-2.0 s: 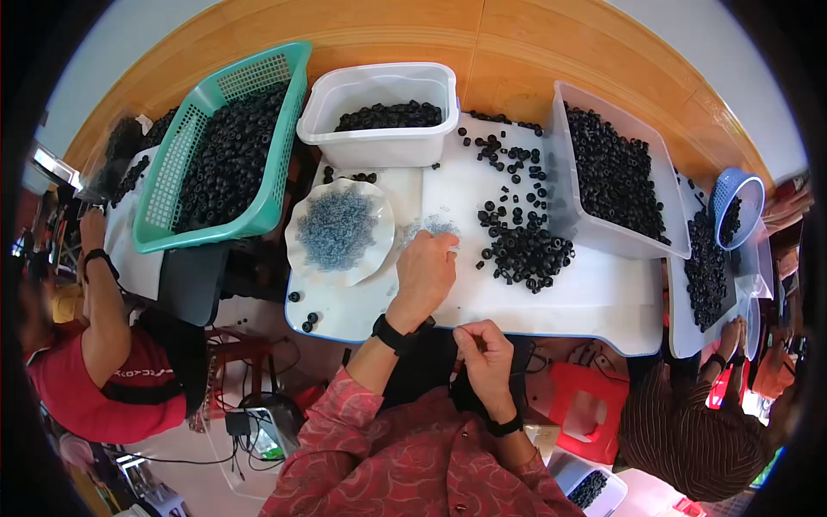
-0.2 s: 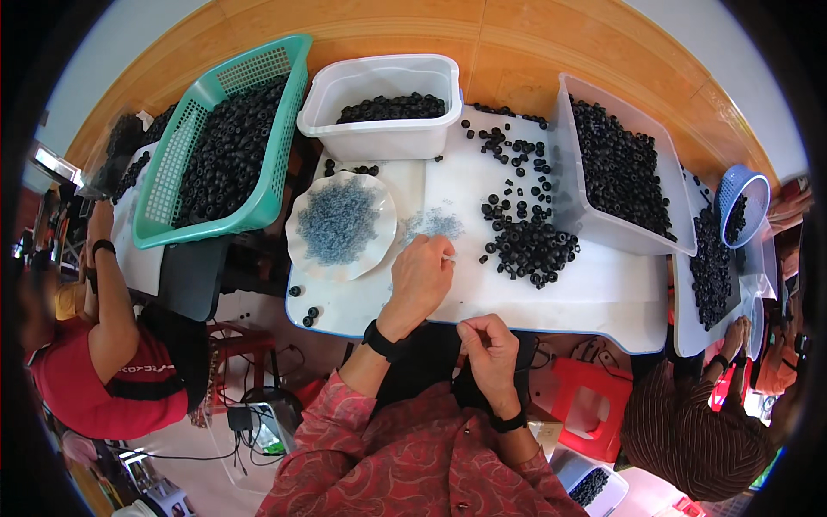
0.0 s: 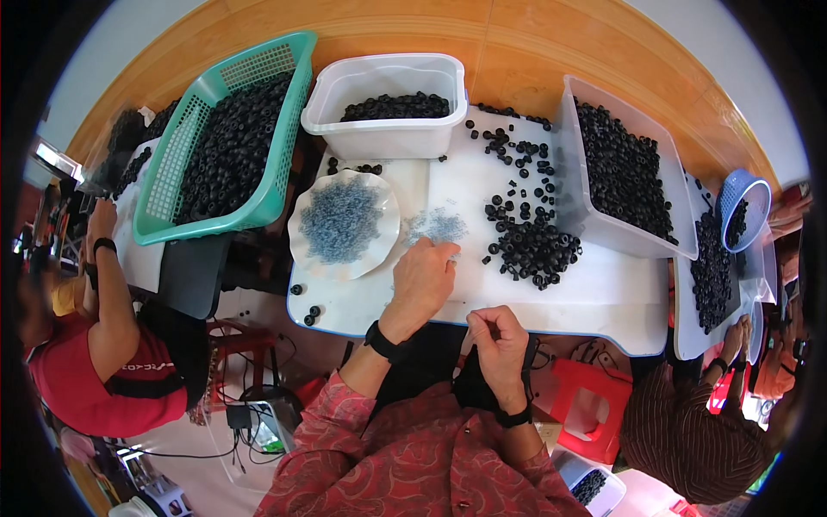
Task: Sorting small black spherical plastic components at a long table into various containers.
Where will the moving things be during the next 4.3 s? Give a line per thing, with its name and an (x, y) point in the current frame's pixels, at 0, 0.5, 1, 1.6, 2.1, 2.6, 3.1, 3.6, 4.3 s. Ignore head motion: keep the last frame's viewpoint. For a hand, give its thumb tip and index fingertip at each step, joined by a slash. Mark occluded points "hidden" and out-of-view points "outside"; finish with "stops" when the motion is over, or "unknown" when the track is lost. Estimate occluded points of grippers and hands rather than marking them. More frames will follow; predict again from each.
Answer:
left hand: (449, 262)/(450, 251) (455, 265)/(454, 255) (458, 266)/(454, 258) (454, 274)/(453, 271) (459, 291)/(461, 290) (457, 283)/(459, 291) (455, 280)/(458, 287) (449, 281)/(452, 284) (455, 298)/(459, 298)
right hand: (472, 319)/(476, 321) (472, 300)/(476, 298) (472, 298)/(474, 295) (480, 287)/(472, 288) (477, 291)/(468, 305) (470, 298)/(462, 301) (468, 300)/(465, 297) (477, 290)/(480, 279) (470, 304)/(463, 310)

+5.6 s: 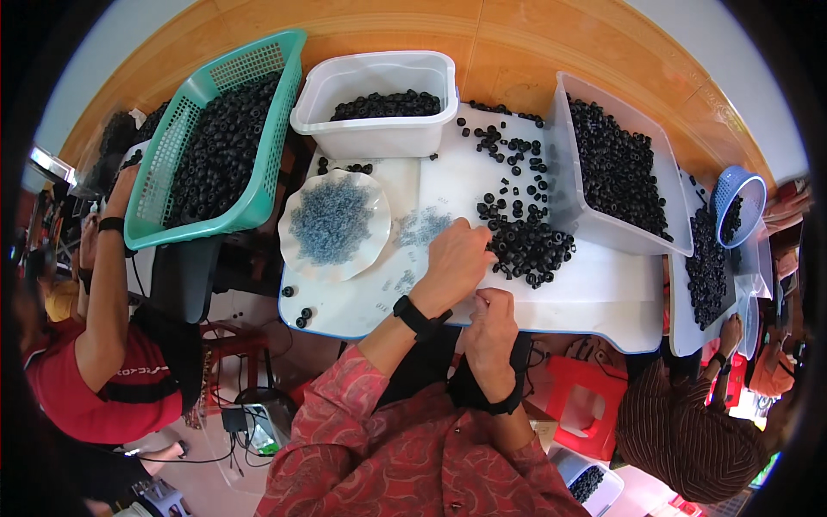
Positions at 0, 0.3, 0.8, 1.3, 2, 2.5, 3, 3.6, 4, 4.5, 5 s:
black round plastic shell: (490, 246) (483, 244) (459, 291) (444, 306) (447, 315) (448, 322) (444, 317) (444, 321) stops
tiny translucent plastic insert: hidden hidden (480, 304) (474, 312) (455, 317) hidden hidden hidden hidden hidden hidden
left hand: (489, 255)/(485, 242) (488, 254)/(486, 239) (452, 298)/(463, 274) (437, 309)/(449, 291) (443, 315)/(452, 303) (443, 322)/(452, 313) (434, 315)/(448, 305) (441, 321)/(452, 310) (434, 321)/(447, 308) (437, 326)/(450, 314) (438, 325)/(452, 316)
right hand: (478, 298)/(482, 294) (487, 302)/(489, 298) (486, 309)/(487, 298) (479, 322)/(494, 297) (464, 323)/(478, 293) (458, 326)/(474, 291) (460, 321)/(466, 300) (454, 321)/(460, 302) (485, 277)/(481, 264) (484, 270)/(482, 255) (485, 274)/(485, 251)

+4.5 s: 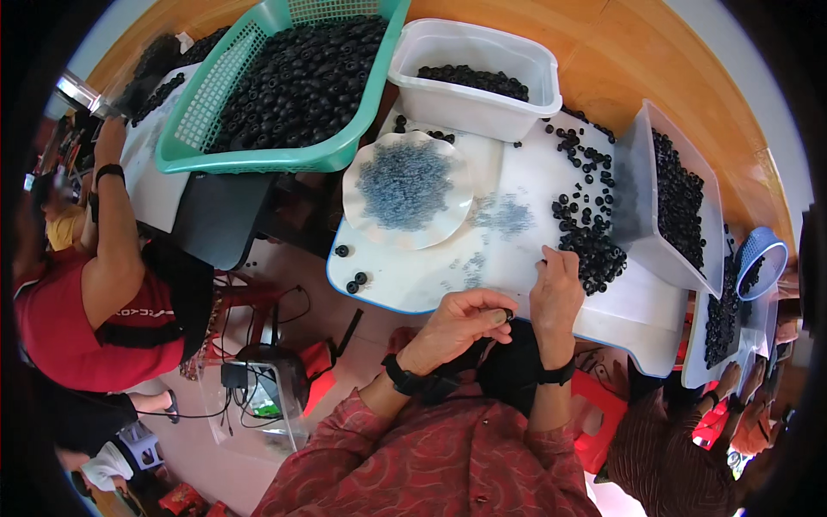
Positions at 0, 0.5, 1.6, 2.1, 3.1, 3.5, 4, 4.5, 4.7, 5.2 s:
black round plastic shell: (508, 314) (509, 317) (515, 310) (521, 313) (525, 315) (523, 316) stops
small black plastic cap: (543, 262) (541, 264) (538, 312) (536, 320) (535, 318) (534, 318) (531, 318) stops
right hand: (544, 267)/(545, 252) (545, 271)/(551, 249) (537, 319)/(540, 305) (529, 328)/(539, 318) (528, 325)/(536, 318) (526, 325)/(536, 318) (523, 325)/(533, 316) (523, 326)/(531, 313) stops

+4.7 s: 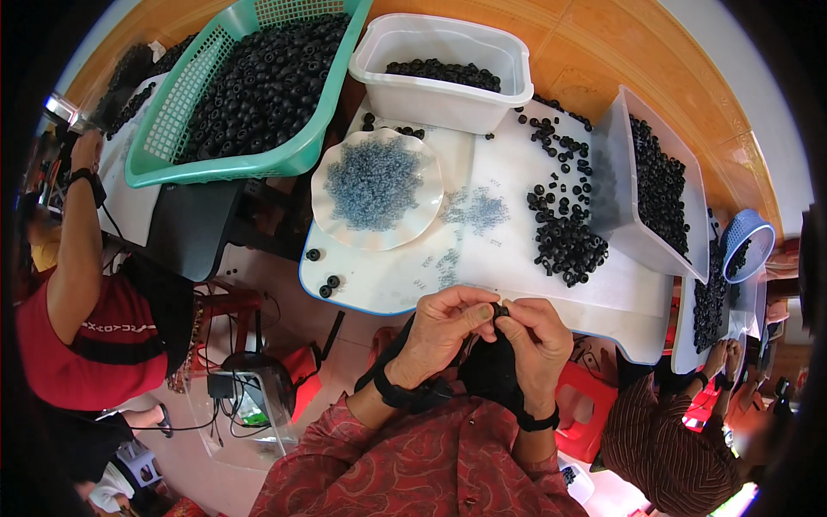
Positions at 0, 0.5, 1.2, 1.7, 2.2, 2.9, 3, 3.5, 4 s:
right hand: (501, 322)/(508, 306) (503, 319)/(507, 306) (502, 321)/(506, 311) (499, 322)/(507, 312) (500, 319)/(505, 309) (500, 321)/(507, 311) (499, 322)/(504, 312) (493, 324)/(495, 314) (490, 324)/(493, 317)

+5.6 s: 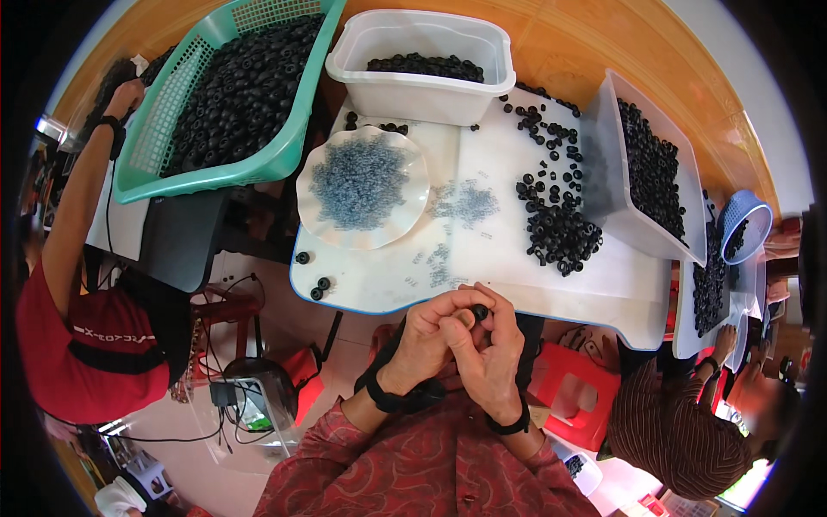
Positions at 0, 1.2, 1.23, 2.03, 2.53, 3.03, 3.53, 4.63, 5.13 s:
left hand: (464, 317)/(485, 298) (469, 314)/(479, 303) (467, 314)/(479, 303) (456, 300)/(477, 300) (450, 185)/(464, 195) (458, 73)/(470, 83) (382, 286)/(381, 274) (340, 293)/(330, 287) (343, 296)/(342, 294)
right hand: (445, 324)/(481, 285) (444, 315)/(465, 286) (443, 317)/(466, 285) (472, 313)/(470, 296) (488, 293)/(490, 282) stops

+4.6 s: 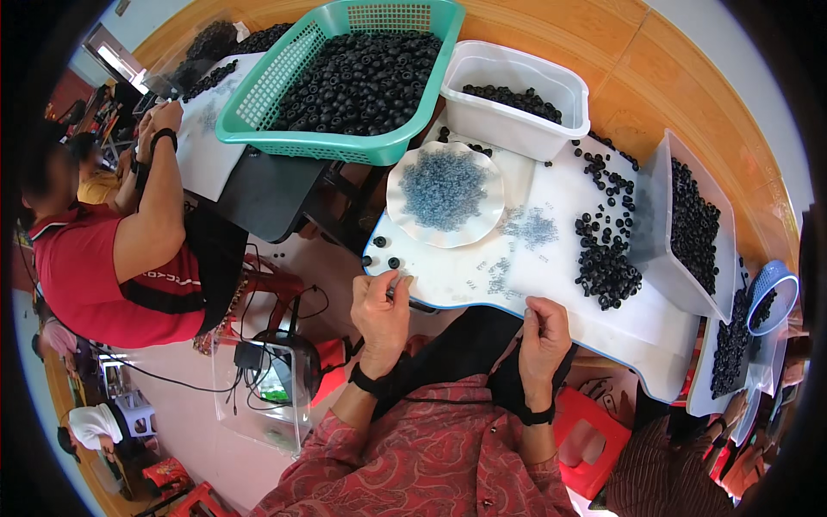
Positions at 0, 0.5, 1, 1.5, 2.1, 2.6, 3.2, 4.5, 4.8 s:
tiny translucent plastic insert: hidden (412, 278) (493, 319) (537, 317) (569, 317) hidden hidden (563, 313) (564, 314)
black round plastic shell: hidden hidden hidden hidden hidden hidden (586, 288) (547, 302) (543, 306)
left hand: (403, 282)/(396, 275) (408, 284)/(407, 281) (483, 316)/(488, 320) (531, 317)/(531, 320) (576, 281)/(585, 269) (585, 281)/(588, 267) (587, 283)/(587, 268) (542, 307)/(551, 291) (538, 311)/(549, 295)
right hand: (533, 312)/(535, 305) (530, 314)/(533, 305) (509, 328)/(511, 314) (541, 327)/(542, 319) (574, 322)/(573, 316) (568, 320)/(568, 314) (563, 319)/(564, 316) (565, 321)/(566, 316) (567, 325)/(569, 317)

